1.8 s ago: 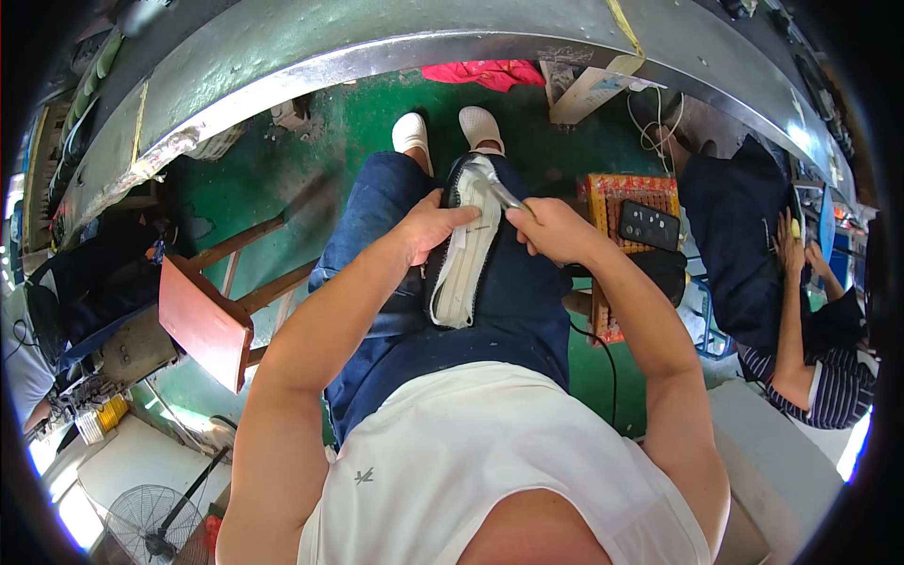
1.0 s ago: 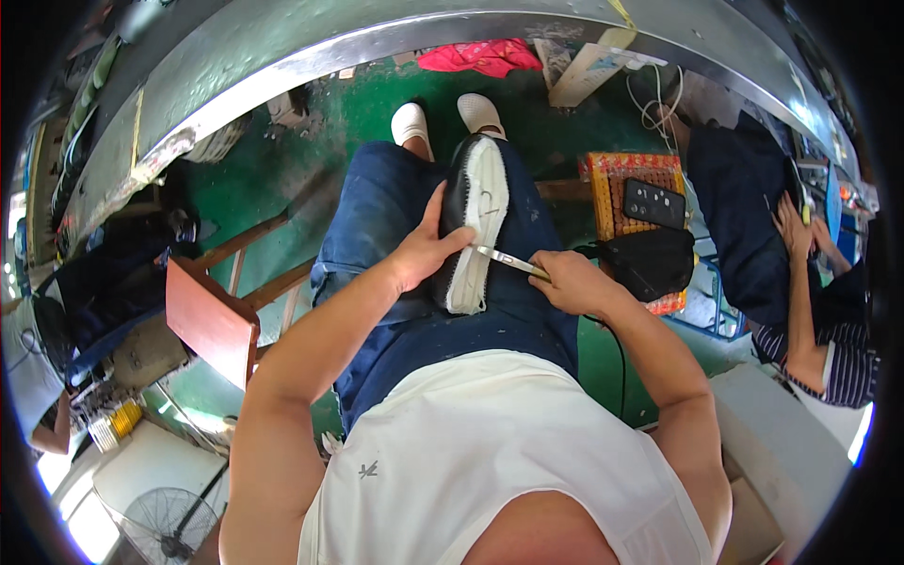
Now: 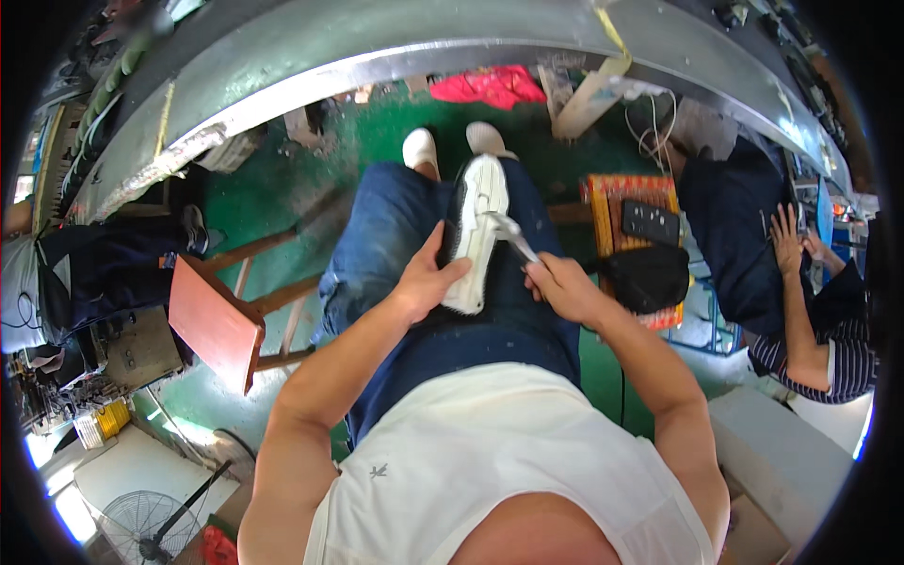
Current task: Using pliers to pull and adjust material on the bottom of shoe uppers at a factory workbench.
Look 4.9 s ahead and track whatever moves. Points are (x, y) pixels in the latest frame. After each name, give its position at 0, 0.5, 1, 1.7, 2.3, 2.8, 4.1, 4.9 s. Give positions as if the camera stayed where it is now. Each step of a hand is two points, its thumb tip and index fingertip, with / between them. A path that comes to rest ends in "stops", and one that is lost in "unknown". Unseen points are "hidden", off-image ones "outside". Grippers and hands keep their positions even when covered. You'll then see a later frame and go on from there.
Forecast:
metal lasting pliers: (517, 240) (506, 293) (506, 299) (506, 299) hidden hidden (527, 293) (512, 221)
black shoe with white bottom on a last: (475, 234) (426, 80) (426, 66) outside outside stops
black shoe with white bottom on a last: hidden hidden hidden outside outside outside (324, 37) (451, 234)
left hand: (466, 261)/(439, 223) (385, 87)/(460, 80) (378, 68)/(460, 61) outside outside outside outside (438, 192)/(437, 157)
right hand: (529, 269)/(535, 281) (522, 288)/(530, 256) (498, 117)/(505, 55) (654, 42)/(670, 32) (661, 47)/(672, 36) (630, 1)/outside (550, 304)/(546, 276) (507, 260)/(495, 256)

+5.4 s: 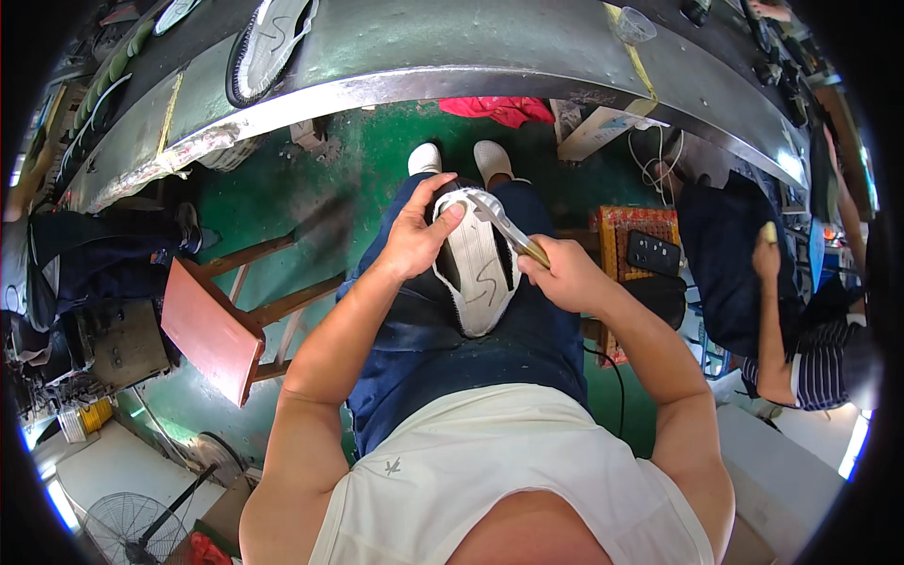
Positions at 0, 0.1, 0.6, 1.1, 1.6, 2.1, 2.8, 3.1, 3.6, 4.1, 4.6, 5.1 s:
metal lasting pliers: (510, 230) (506, 232) (509, 236) (529, 215) (545, 264) (526, 289) (531, 272) (537, 239) (532, 227) (529, 262) (571, 266) (532, 265)
black shoe with white bottom on a last: (475, 260) (473, 260) (472, 260) (473, 257) (500, 260) (511, 261) (500, 249) (504, 250) (502, 248) (502, 256) (500, 226) (510, 272)
left hand: (463, 209)/(457, 178) (459, 209)/(454, 179) (457, 206)/(452, 180) (457, 212)/(451, 185) (468, 296)/(482, 235) (485, 311)/(470, 245) (464, 249)/(462, 233) (485, 258)/(484, 222) (495, 260)/(504, 225) (483, 302)/(464, 238) (535, 186)/(509, 149) (491, 265)/(491, 256)
right hand: (520, 269)/(522, 270) (515, 261)/(521, 257) (525, 275)/(534, 278) (518, 256)/(532, 253) (530, 290)/(534, 272) (563, 306)/(549, 272) (549, 298)/(546, 267) (555, 263)/(553, 241) (543, 238)/(549, 236) (542, 286)/(548, 287) (568, 294)/(564, 296) (557, 301)/(561, 293)

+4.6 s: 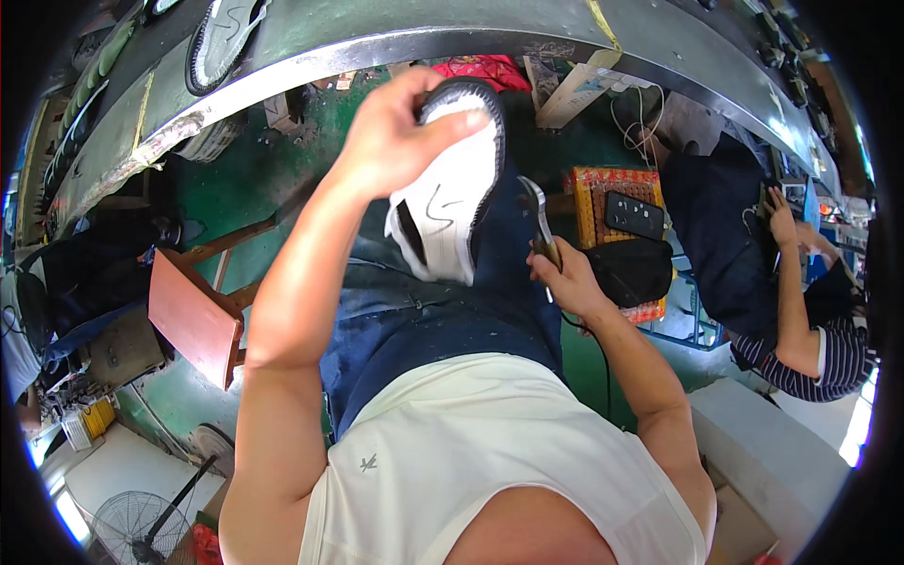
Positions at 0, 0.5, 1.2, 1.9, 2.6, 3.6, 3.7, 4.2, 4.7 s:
metal lasting pliers: (541, 226) (498, 225) (493, 220) (502, 188) (475, 272) (479, 259) (480, 252) (513, 239) (521, 226)
black shoe with white bottom on a last: (449, 181) (471, 232) (463, 230) (465, 229) (462, 233) (472, 223) (465, 224) outside outside
left hand: (481, 136)/(455, 104) (452, 226)/(453, 218) (455, 219)/(440, 182) (461, 220)/(456, 176) (468, 220)/(465, 199) (459, 268)/(428, 213) (450, 265)/(422, 215) outside outside
right hand: (537, 254)/(534, 258) (523, 260)/(529, 253) (499, 242)/(506, 247) (508, 198)/(503, 219) (497, 296)/(506, 277) (501, 272)/(505, 275) (504, 270)/(507, 274) (524, 249)/(513, 270) (533, 237)/(515, 258)

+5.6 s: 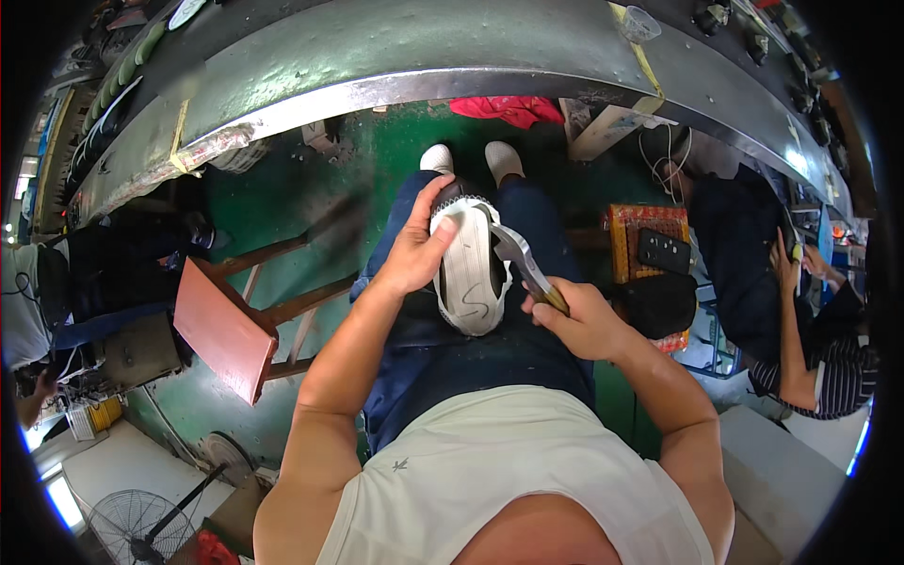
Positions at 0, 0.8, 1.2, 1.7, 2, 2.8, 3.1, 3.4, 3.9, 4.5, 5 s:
metal lasting pliers: (524, 261) (503, 230) (498, 241) (498, 216) (531, 260) (523, 277) (525, 275) (529, 227) (518, 215) (556, 254) (565, 257)
black shoe with white bottom on a last: (468, 260) (470, 263) (469, 268) (474, 264) (491, 260) (505, 256) (499, 248) (501, 248) (493, 254) (492, 248) (484, 262)
left hand: (458, 219)/(452, 179) (459, 210)/(456, 182) (450, 216)/(456, 187) (461, 215)/(459, 186) (465, 262)/(471, 235) (485, 265)/(485, 247) (465, 236)/(467, 230) (489, 245)/(487, 210) (488, 261)/(493, 227) (476, 297)/(465, 229) (510, 172)/(493, 179)
right hand: (534, 312)/(529, 296) (509, 267)/(511, 274) (526, 271)/(526, 259) (514, 245)/(523, 248) (507, 269)/(519, 269) (552, 302)/(556, 287) (540, 292)/(544, 274) (548, 252)/(555, 240) (526, 236)/(541, 238) (557, 271)/(553, 279) (572, 291)/(567, 282)

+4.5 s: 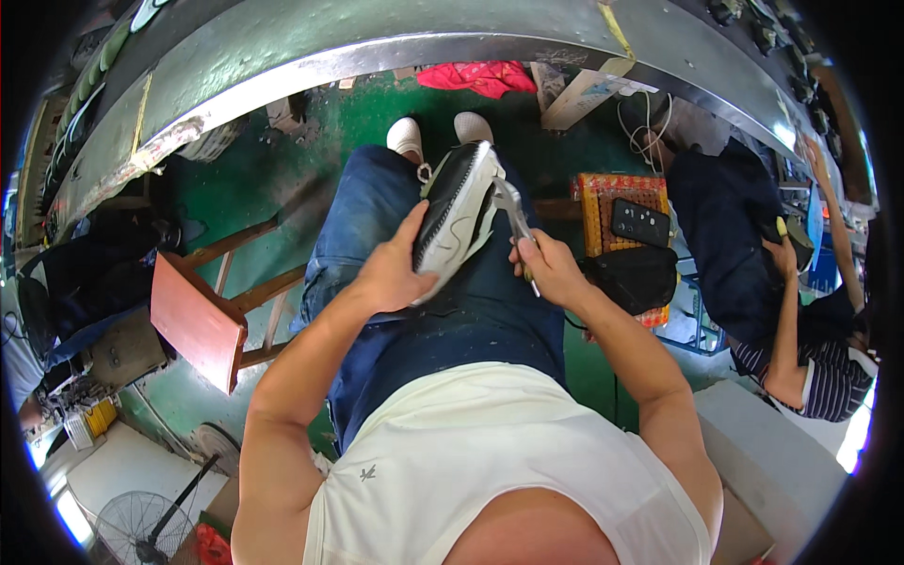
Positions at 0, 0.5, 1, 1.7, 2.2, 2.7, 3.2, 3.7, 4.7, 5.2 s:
metal lasting pliers: (517, 222) (527, 225) (489, 222) (492, 228) (499, 191) (496, 261) (508, 274) (500, 287) (489, 261) (508, 289)
black shoe with white bottom on a last: (455, 218) (449, 232) (458, 243) (466, 238) (465, 242) (466, 239) (473, 240) (474, 237) (478, 225) (408, 78)
left hand: (431, 271)/(417, 200) (463, 137)/(448, 146) (428, 206)/(438, 204) (465, 193)/(454, 184) (478, 203)/(458, 194) (482, 207)/(465, 196) (482, 239)/(458, 189) (468, 246)/(440, 195) (468, 274)/(436, 213) (346, 92)/(418, 79)
right hand: (518, 240)/(516, 249) (535, 261)/(530, 251) (512, 253)/(527, 246) (487, 255)/(485, 263) (506, 211)/(516, 225) (512, 282)/(526, 269) (521, 295)/(532, 293) (515, 308)/(532, 304) (511, 281)/(525, 283) (520, 299)/(532, 293)

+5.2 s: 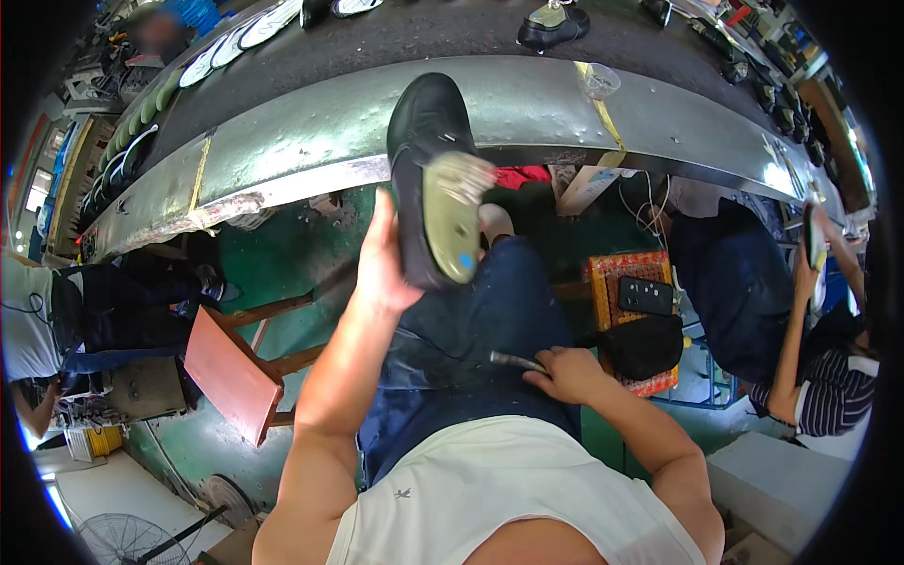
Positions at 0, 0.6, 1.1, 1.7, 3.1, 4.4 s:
metal lasting pliers: (521, 363) (519, 353) (519, 353) (519, 353) hidden (524, 337)
black shoe with white bottom on a last: (435, 181) (428, 173) (436, 159) (461, 91) (520, 27) (520, 27)
black shoe with white bottom on a last: (356, 6) (356, 6) (356, 6) (356, 6) (377, 0) (333, 124)
left hand: (388, 195)/(443, 185) (394, 171)/(450, 161) (396, 166)/(448, 147) (414, 88)/(468, 84) (364, 5)/(337, 13) (369, 66)/(357, 62)
right hand: (531, 371)/(543, 366) (462, 243)/(453, 205) (459, 224)/(455, 169) (547, 88)/(532, 58) (632, 128)/(647, 107) (540, 361)/(537, 342)

